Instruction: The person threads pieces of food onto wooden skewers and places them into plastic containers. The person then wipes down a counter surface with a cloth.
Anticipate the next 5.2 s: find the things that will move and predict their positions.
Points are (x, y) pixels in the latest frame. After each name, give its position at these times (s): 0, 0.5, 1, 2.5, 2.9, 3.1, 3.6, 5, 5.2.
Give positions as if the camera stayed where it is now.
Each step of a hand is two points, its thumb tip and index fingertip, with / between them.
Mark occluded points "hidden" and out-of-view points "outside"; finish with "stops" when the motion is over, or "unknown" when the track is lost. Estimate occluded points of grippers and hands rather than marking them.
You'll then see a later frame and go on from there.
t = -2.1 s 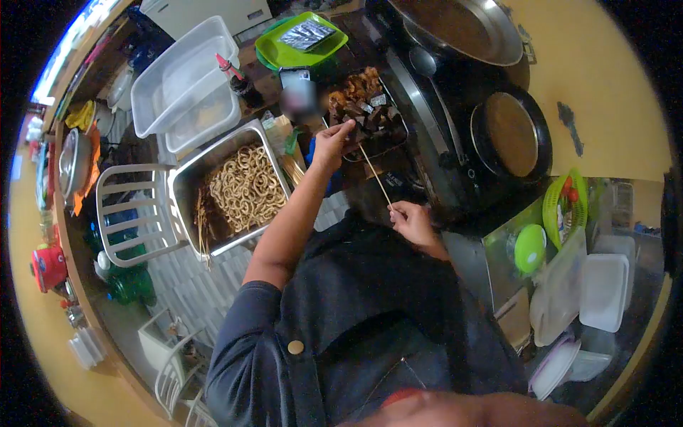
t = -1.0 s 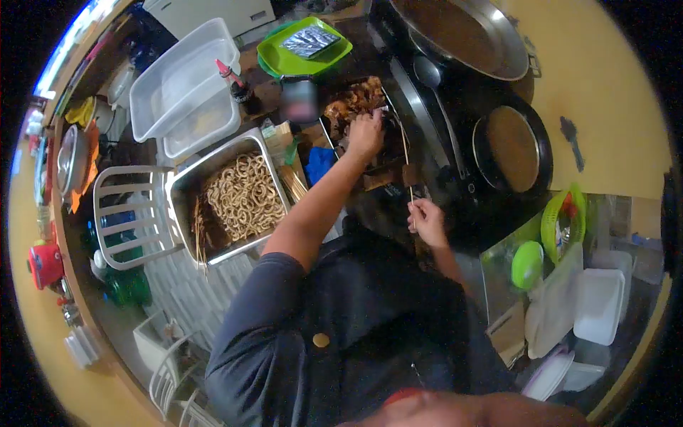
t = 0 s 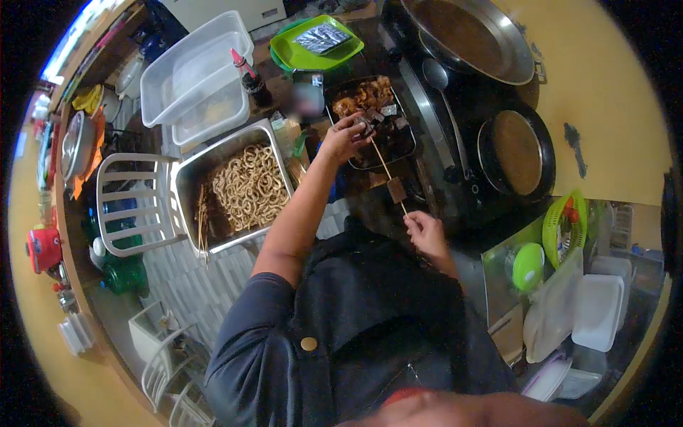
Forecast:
wooden skewer: (388, 176) (387, 177) (396, 176) (397, 174) (388, 176) (387, 175) (386, 174) (379, 152) (378, 150)
dark brown food cube: (396, 190) (396, 191) (403, 192) (404, 190) (396, 190) (396, 189) (394, 188) (385, 164) (384, 161)
dark brown food cube: (363, 125) (363, 127) (362, 128) (364, 126) (360, 125) (361, 127) (366, 133) (374, 139) (373, 138)
left hand: (363, 124)/(362, 113) (363, 126)/(362, 117) (366, 137)/(366, 124) (366, 128)/(358, 116) (359, 127)/(359, 118) (360, 127)/(359, 118) (364, 131)/(363, 122) (373, 127)/(375, 133) (375, 129)/(375, 135)
right hand: (408, 221)/(407, 218) (409, 220)/(409, 217) (412, 223)/(413, 220) (414, 221)/(413, 218) (409, 221)/(408, 218) (409, 221)/(408, 218) (407, 219)/(406, 217) (396, 195)/(397, 193) (394, 191)/(396, 190)

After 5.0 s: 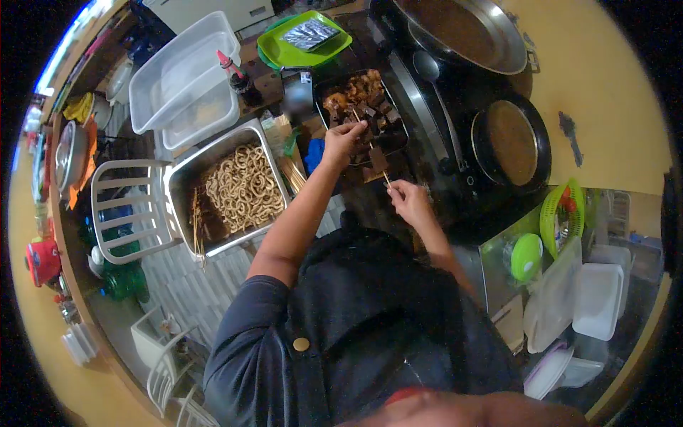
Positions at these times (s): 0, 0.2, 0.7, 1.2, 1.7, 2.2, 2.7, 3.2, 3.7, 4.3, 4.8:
wooden skewer: (371, 147) (370, 145) (395, 159) (400, 160) (376, 153) (365, 155) (368, 160) (372, 158) (371, 155) (370, 149) (257, 144)
dark brown food cube: (378, 159) (376, 156) (400, 170) (405, 172) (384, 164) (376, 168) (376, 170) (378, 168) (378, 164) (377, 160) (274, 144)
dark brown food cube: (365, 135) (365, 133) (393, 151) (400, 154) (372, 144) (363, 148) (363, 150) (367, 148) (368, 145) (368, 143) (248, 143)
dark brown food cube: hidden hidden hidden hidden (337, 101) (331, 102) (331, 103) (348, 118) (356, 124) (355, 123) (226, 140)
left hand: (364, 123)/(366, 128) (366, 124)/(366, 130) (353, 116)/(354, 108) (368, 107)/(368, 95) (342, 99)/(342, 92) (330, 105)/(329, 96) (336, 110)/(335, 101) (352, 119)/(351, 110) (351, 115)/(352, 114) (352, 114)/(352, 113) (201, 154)/(224, 141)
right hand: (390, 190)/(391, 188) (388, 186)/(389, 185) (405, 201)/(405, 202) (410, 204)/(409, 204) (398, 197)/(398, 196) (391, 202)/(391, 199) (391, 202)/(391, 201) (393, 200)/(394, 199) (393, 195)/(394, 192) (394, 188)/(395, 187) (312, 152)/(308, 148)

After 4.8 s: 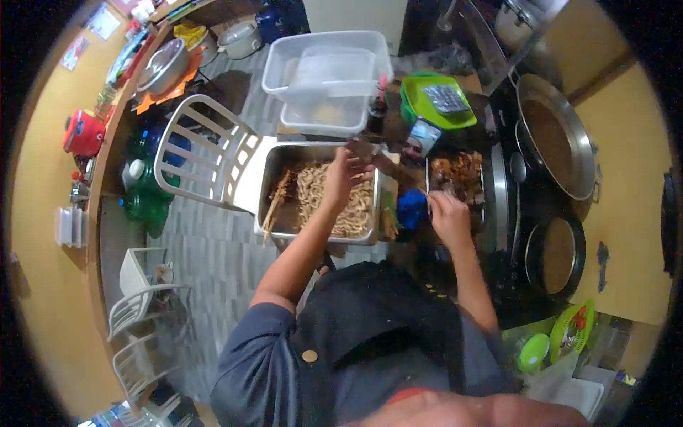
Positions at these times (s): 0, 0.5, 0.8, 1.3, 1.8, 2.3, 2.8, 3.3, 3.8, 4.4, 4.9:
wooden skewer: (391, 169) (307, 65) (314, 81) (308, 81) stops
dark brown food cube: (402, 176) (315, 65) (324, 81) (317, 81) stops
dark brown food cube: (383, 163) (298, 65) (307, 83) stops
dark brown food cube: (362, 149) (283, 66) (291, 86) stops
left hand: (343, 149)/(361, 149) (197, 183)/(217, 178) (188, 198)/(206, 194) (197, 180)/(215, 177) (216, 156)/(238, 153) (246, 160)/(268, 156) (261, 176)/(280, 173) (256, 181)/(274, 177) stops
right hand: (433, 200)/(431, 195) (339, 64)/(341, 64) (345, 75)/(345, 76) (337, 73)/(338, 73) (397, 121)/(398, 118) (457, 158)/(456, 154) (436, 160)/(441, 152) (405, 176)/(417, 162) (406, 175)/(421, 157) stops

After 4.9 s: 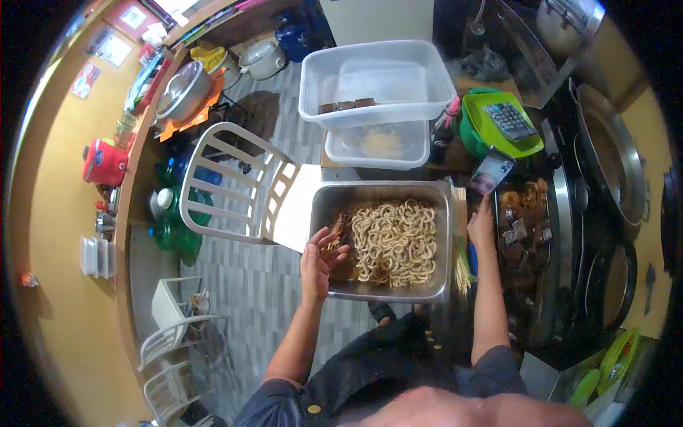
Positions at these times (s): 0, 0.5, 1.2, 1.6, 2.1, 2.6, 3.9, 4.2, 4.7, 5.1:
left hand: (308, 244)/(324, 230) (308, 247)/(323, 231) (292, 255)/(308, 236) (266, 253)/(284, 234) (252, 254)/(269, 235) (254, 257)/(270, 236) (253, 273)/(269, 252) (250, 280)/(265, 258) (238, 290)/(253, 274) (241, 367)/(251, 366)
right hand: (475, 214)/(490, 191) (473, 208)/(487, 193) (472, 208)/(487, 194) (473, 211)/(486, 195) (476, 216)/(486, 195) (477, 220)/(487, 194) (478, 218)/(488, 195) (476, 218)/(490, 192) (494, 222)/(498, 205) (300, 256)/(294, 237)

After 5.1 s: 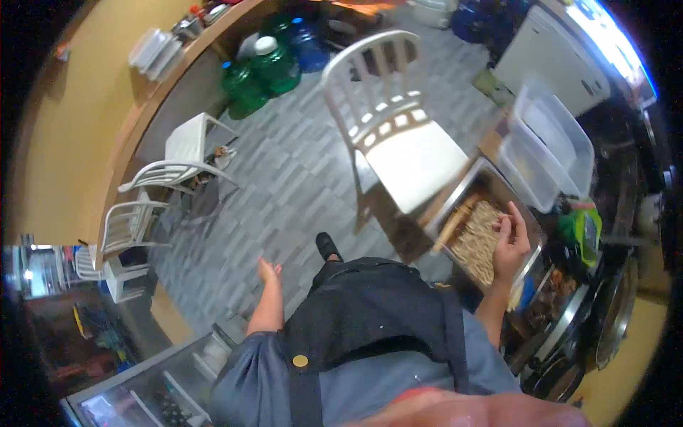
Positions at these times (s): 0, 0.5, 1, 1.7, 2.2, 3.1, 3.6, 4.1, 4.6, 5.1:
left hand: (257, 251)/(263, 254) (209, 138)/(216, 141) (212, 85)/(217, 93) outside outside (578, 21)/(576, 15) (588, 26)/(585, 19) unknown
right hand: (506, 219)/(511, 204) (323, 81)/(324, 70) outside outside (509, 31)/(512, 34) unknown

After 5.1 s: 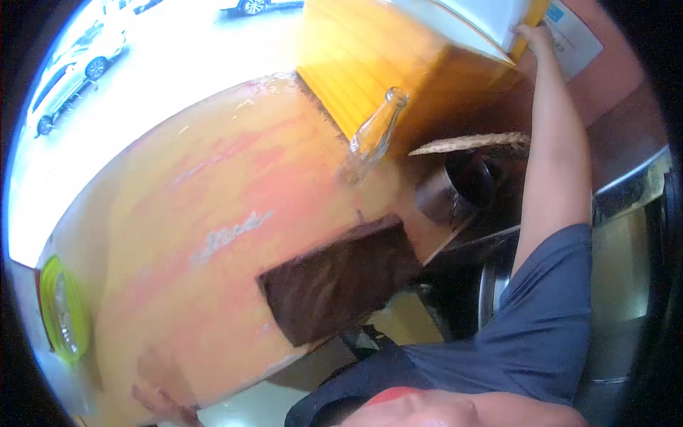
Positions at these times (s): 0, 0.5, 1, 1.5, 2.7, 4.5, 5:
empty clear glass bottle: (374, 137) (374, 137) (374, 137) (374, 137) hidden outside outside
right hand: (516, 24)/(523, 20) (471, 8)/outside (405, 13)/outside (333, 54)/(329, 31) unknown

